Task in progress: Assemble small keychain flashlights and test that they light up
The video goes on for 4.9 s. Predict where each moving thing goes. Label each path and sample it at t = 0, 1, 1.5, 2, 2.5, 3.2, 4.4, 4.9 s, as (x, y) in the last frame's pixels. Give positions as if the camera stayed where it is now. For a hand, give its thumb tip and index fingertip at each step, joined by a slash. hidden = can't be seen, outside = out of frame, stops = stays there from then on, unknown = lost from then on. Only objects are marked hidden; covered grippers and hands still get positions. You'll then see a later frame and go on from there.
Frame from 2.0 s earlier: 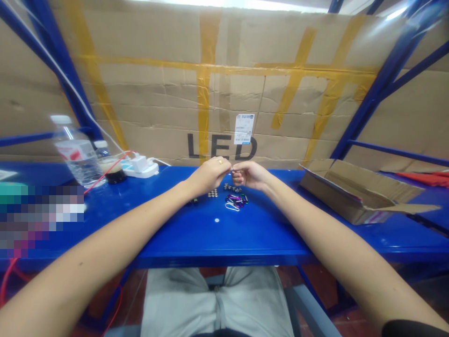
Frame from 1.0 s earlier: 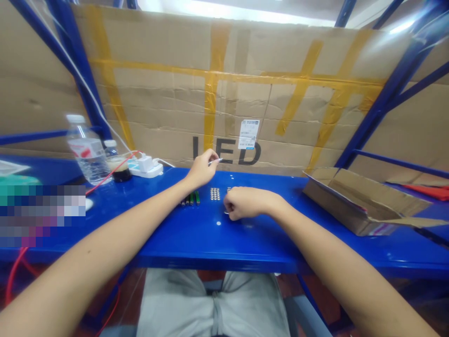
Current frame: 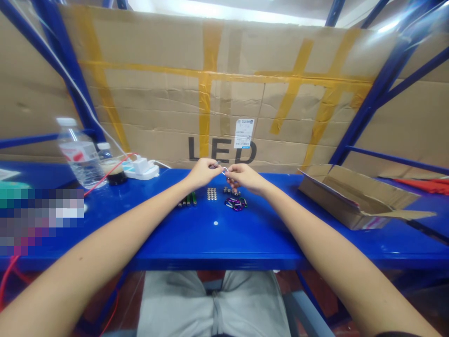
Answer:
silver carabiner clip: (226, 172) (227, 170) (227, 169) (228, 169) (229, 171) (228, 174) (230, 169) (234, 165)
left hand: (224, 168)/(221, 174) (225, 167)/(221, 172) (225, 166)/(224, 170) (225, 165)/(226, 169) (224, 166)/(227, 165) (224, 169)/(226, 171) (223, 169)/(225, 170) (218, 166)/(222, 165)
right hand: (223, 175)/(228, 177) (229, 173)/(229, 172) (228, 175)/(229, 171) (229, 178)/(230, 171) (228, 173)/(233, 174) (229, 175)/(232, 183) (236, 171)/(232, 175) (235, 164)/(233, 170)

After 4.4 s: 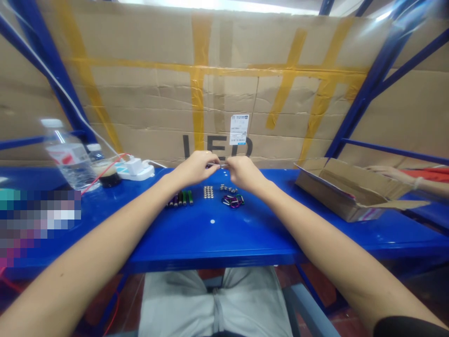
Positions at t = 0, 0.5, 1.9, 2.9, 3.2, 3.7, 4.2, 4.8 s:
left hand: (219, 166)/(221, 167) (213, 163)/(217, 163) (193, 137)/(216, 149) stops

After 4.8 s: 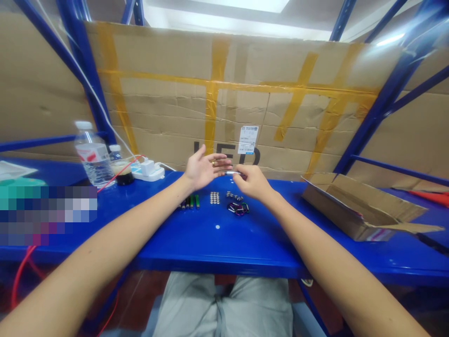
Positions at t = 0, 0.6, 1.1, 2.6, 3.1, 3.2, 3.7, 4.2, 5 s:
silver keychain flashlight: (232, 172) (235, 171) (235, 172) (217, 184) (210, 183) stops
green keychain flashlight: (197, 200) (197, 200) (197, 200) (197, 200) (197, 200) (197, 200) (198, 200) (214, 189) (237, 174)
left hand: (204, 143)/(226, 155) (206, 143)/(226, 156) (208, 144)/(228, 159) (212, 182)/(211, 183) (204, 182)/(205, 181) (205, 181)/(204, 180) (199, 207)/(204, 195) (228, 184)/(237, 173) (206, 187)/(209, 190)
right hand: (235, 175)/(236, 181) (237, 172)/(238, 179) (236, 174)/(236, 179) (232, 187)/(228, 186) (237, 188)/(233, 189) (237, 188)/(233, 189) (238, 188)/(234, 190) (225, 179)/(227, 184) (235, 178)/(233, 179)

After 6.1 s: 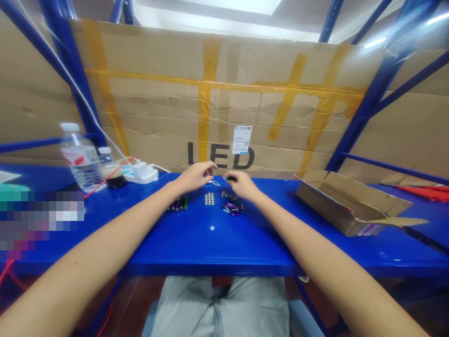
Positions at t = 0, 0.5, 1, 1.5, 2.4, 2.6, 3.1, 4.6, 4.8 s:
green keychain flashlight: (226, 177) (226, 175) (226, 174) (227, 173) stops
left hand: (211, 178)/(217, 172) (223, 177)/(228, 174) (223, 174)/(227, 172) (223, 174)/(227, 172) (224, 175)/(226, 174) (225, 172)/(227, 172) (225, 175)/(233, 170) (226, 174)/(229, 172) (226, 174)/(228, 172)
right hand: (227, 181)/(221, 180) (223, 181)/(219, 178) (226, 176)/(221, 174) (226, 175)/(222, 174) (231, 173)/(222, 172) (231, 172)/(223, 170) stops

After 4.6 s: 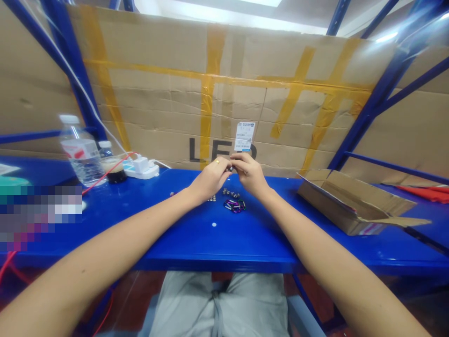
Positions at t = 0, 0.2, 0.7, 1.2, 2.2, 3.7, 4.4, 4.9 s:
right hand: (235, 165)/(225, 166) (235, 165)/(225, 165) (236, 165)/(228, 164) (240, 163)/(230, 162) (235, 168)/(226, 167) (234, 163)/(233, 163) (232, 160)/(233, 167) (231, 157)/(235, 167)

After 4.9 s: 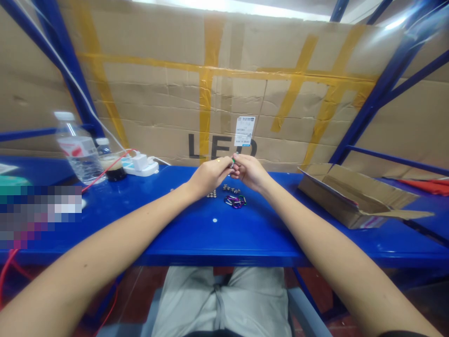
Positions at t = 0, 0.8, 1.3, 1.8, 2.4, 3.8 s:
right hand: (231, 153)/(235, 163) (230, 154)/(236, 163) (233, 158)/(238, 160) (232, 165)/(234, 163) (234, 163)/(237, 161) (228, 172)/(225, 168)

